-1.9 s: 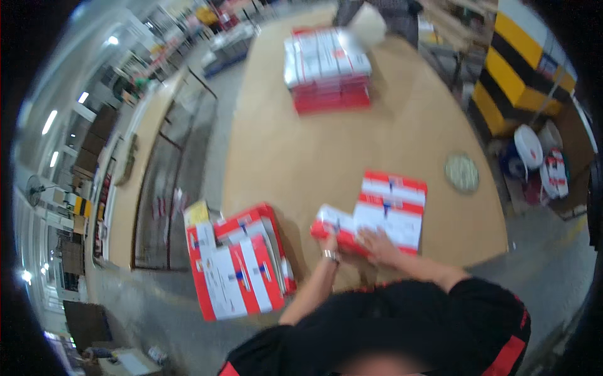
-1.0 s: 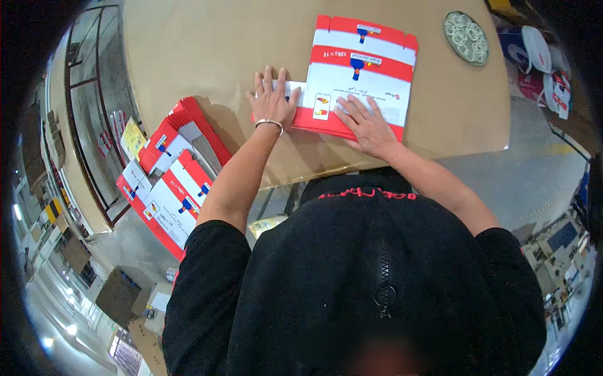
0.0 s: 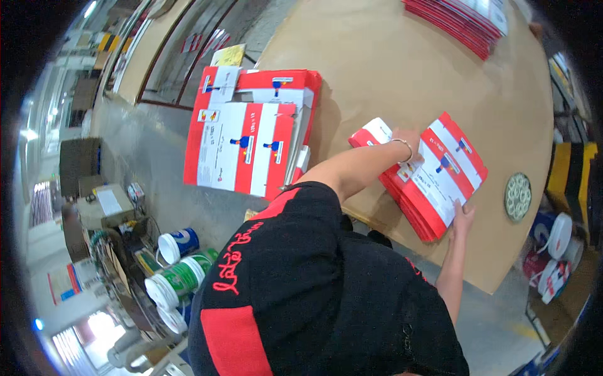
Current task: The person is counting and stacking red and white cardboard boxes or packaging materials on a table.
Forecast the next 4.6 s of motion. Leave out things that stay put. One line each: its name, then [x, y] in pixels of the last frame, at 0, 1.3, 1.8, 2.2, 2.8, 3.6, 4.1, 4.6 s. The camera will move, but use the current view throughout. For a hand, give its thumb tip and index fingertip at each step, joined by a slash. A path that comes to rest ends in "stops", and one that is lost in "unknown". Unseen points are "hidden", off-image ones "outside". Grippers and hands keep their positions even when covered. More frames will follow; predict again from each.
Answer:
bundle of red and white flat cartons: [435, 179] [386, 126] [283, 98] [273, 109] [268, 110] [275, 113] [251, 111] [251, 111]
left hand: [422, 163]/[414, 140] [374, 185]/[375, 182] [170, 155]/[191, 147] [210, 97]/[223, 103] [220, 94]/[225, 93] [220, 97]/[212, 86] [370, 79]/[369, 65] [442, 21]/[435, 38]
right hand: [460, 200]/[470, 201] [473, 170]/[457, 151] [327, 106]/[326, 101] [308, 108]/[313, 105] [299, 115]/[308, 113] [320, 124]/[346, 105] [451, 71]/[470, 45] [464, 34]/[471, 12]

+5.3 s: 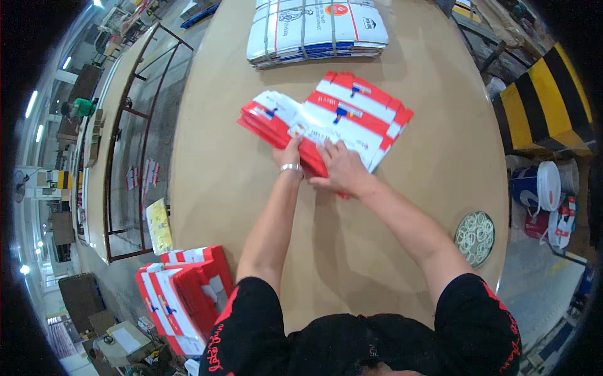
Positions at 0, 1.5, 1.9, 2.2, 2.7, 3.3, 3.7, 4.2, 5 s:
bundle of red and white flat cartons: [334, 122] [316, 305] [313, 310] [315, 307] [312, 306] [307, 304] [299, 298] [315, 266] [325, 257]
left hand: [298, 135]/[284, 132] [308, 302]/[281, 278] [311, 307]/[276, 284] [310, 301]/[279, 280] [309, 301]/[281, 282] [307, 296]/[284, 281] [305, 297]/[289, 277] [295, 262]/[256, 228] [302, 278]/[294, 260]
right hand: [313, 181]/[321, 146] [305, 364]/[290, 370] [297, 367]/outside [298, 366]/outside [300, 363]/[271, 362] [290, 364]/[277, 367] [279, 342]/[260, 338] [270, 284]/[261, 252] [345, 209]/[322, 161]

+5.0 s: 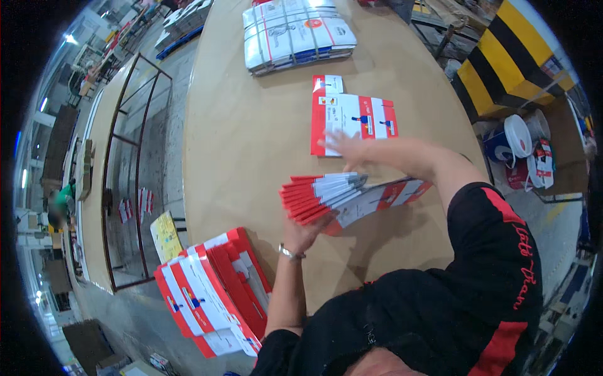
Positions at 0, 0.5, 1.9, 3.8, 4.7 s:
bundle of red and white flat cartons: [344, 199] [339, 207] [326, 214] [329, 199] [348, 294]
single red and white flat carton: [351, 120] [350, 122] [386, 62] stops
left hand: [332, 215]/[321, 201] [329, 230]/[315, 209] [299, 254]/[297, 250] [315, 208]/[300, 195] [346, 304]/[307, 279]
right hand: [346, 175]/[320, 140] [343, 159]/[322, 132] [399, 64]/[393, 50] [409, 77]/[405, 72] [404, 325]/[399, 318]

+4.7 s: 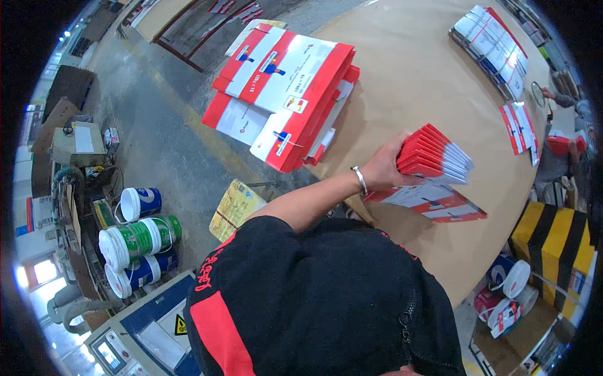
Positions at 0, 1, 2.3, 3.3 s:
bundle of red and white flat cartons: [433, 179] [428, 210] [418, 208] [474, 270]
thin rubber band: hidden [438, 168] hidden [477, 232]
left hand: [423, 184]/[420, 139] [420, 218]/[429, 155] [399, 213]/[425, 175] [475, 220]/[468, 211]
right hand: [400, 265]/[400, 257] [418, 194]/[432, 177] [410, 208]/[431, 189] [447, 272]/[481, 258]

